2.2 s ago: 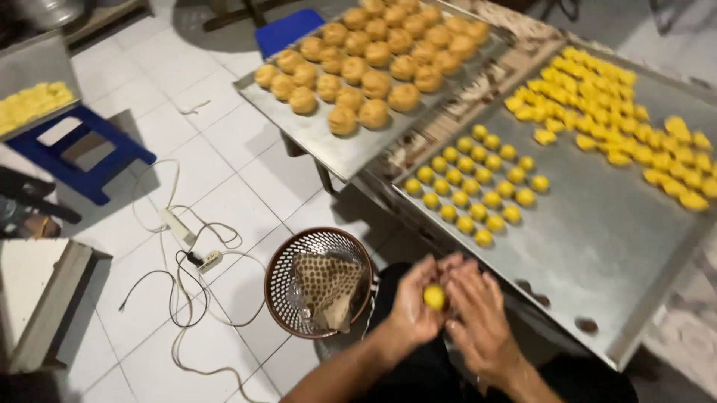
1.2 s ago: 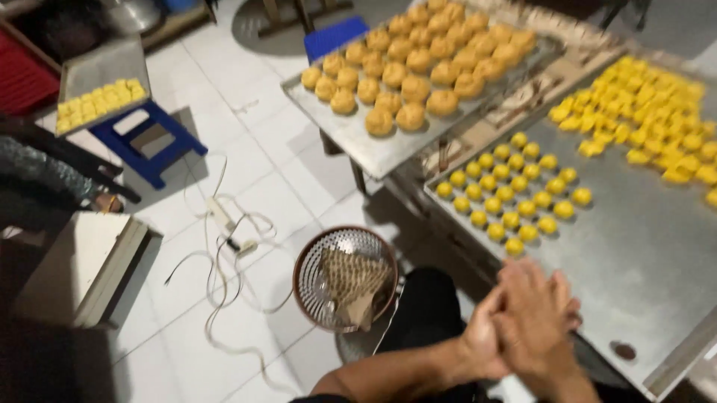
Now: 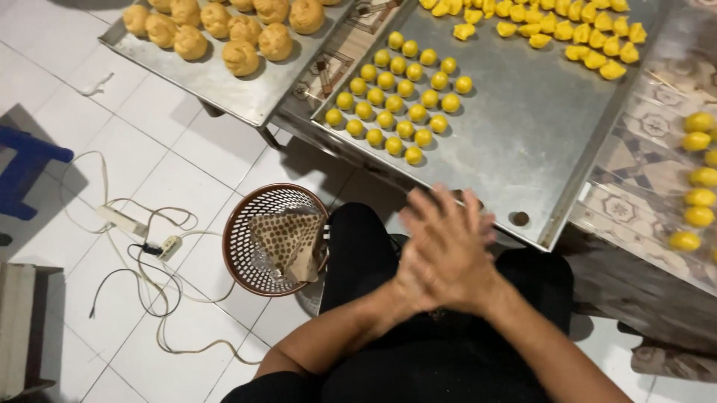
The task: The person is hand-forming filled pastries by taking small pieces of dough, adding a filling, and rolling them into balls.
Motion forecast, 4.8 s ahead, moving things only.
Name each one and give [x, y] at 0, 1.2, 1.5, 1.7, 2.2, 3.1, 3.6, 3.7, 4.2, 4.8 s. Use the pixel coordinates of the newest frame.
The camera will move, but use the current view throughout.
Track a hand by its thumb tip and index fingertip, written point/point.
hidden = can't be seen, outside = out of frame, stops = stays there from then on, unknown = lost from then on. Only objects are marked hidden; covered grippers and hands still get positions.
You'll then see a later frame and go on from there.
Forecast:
left hand: [452, 251]/[468, 214] [417, 225]/[453, 212] [406, 220]/[441, 208] [401, 216]/[427, 212] [420, 233]/[453, 222] [405, 218]/[439, 206] [411, 232]/[445, 222] [407, 225]/[433, 221] [397, 214]/[426, 201] [398, 218]/[436, 204]
right hand: [413, 255]/[404, 211] [399, 312]/[382, 276] [390, 309]/[374, 275] [407, 263]/[398, 226] [391, 292]/[379, 256] [388, 307]/[371, 273] [386, 274]/[378, 230] [400, 278]/[385, 228] [397, 274]/[391, 240] [403, 284]/[386, 246]

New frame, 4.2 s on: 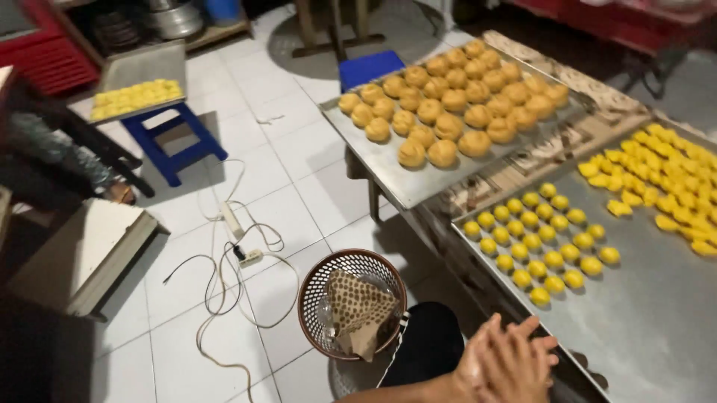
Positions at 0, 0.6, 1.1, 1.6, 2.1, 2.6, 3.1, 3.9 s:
yellow dough ball: hidden hidden hidden [537, 354] [536, 346] [534, 335] [535, 343] [537, 355]
left hand: [496, 317]/[534, 319] [503, 321]/[547, 327] [535, 343]/[576, 330] [515, 295]/[570, 303] [513, 289]/[565, 299] [498, 279]/[556, 284] [511, 289]/[564, 288] [512, 295]/[568, 305]
right hand: [473, 379]/[481, 340] [495, 391]/[491, 343] [500, 359]/[515, 311] [528, 377]/[546, 329] outside [529, 351]/[538, 307] [501, 368]/[510, 316] [568, 357]/[570, 292]

